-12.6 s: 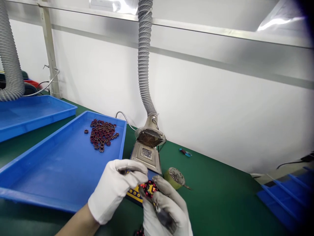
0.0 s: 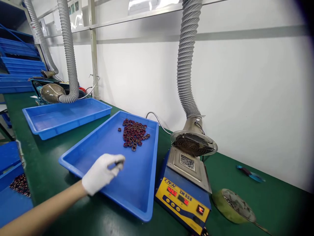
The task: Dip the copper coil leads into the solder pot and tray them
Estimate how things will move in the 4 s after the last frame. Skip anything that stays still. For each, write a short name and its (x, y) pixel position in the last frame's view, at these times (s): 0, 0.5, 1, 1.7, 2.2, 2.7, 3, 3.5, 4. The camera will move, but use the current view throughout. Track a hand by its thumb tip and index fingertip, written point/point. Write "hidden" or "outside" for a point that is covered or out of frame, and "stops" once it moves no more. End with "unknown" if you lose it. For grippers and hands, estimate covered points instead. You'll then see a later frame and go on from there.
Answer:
copper-wound ring coil: hidden hidden outside (227, 218) (224, 221) (232, 226) (225, 217) (218, 219) (215, 216)
left hand: (122, 167)/(124, 166) outside outside (215, 214)/(231, 206) (214, 218)/(228, 210) (215, 214)/(232, 213) (213, 208)/(225, 204) (212, 208)/(224, 221) (194, 191)/(202, 194)

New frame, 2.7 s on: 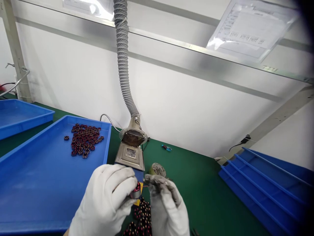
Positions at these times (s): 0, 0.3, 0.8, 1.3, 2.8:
left hand: (129, 188)/(137, 182) (126, 185)/(134, 178) (127, 184)/(132, 190) (118, 178)/(122, 178) (124, 192)/(132, 193)
right hand: (158, 187)/(158, 181) (128, 193)/(134, 176) (132, 185)/(131, 179) (139, 189)/(131, 179) (137, 192)/(130, 180)

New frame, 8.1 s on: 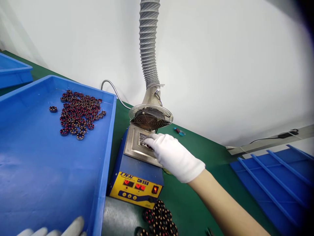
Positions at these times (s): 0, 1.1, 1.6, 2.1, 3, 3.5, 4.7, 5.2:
copper-wound ring coil: hidden (151, 176) (50, 177) hidden hidden hidden hidden hidden
right hand: (156, 145)/(148, 146) (148, 177)/(147, 159) (40, 179)/(43, 175) unknown

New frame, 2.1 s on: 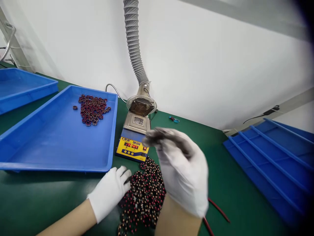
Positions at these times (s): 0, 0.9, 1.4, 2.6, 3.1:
copper-wound ring coil: hidden (153, 138) (150, 143) (143, 140) (141, 144)
left hand: (126, 186)/(128, 186) (143, 139)/(153, 127) (146, 141)/(151, 137) (128, 131)/(133, 126) (128, 129)/(132, 129)
right hand: (159, 140)/(160, 133) (142, 138)/(151, 133) (160, 135)/(159, 140) (146, 139)/(140, 133) (147, 142)/(139, 136)

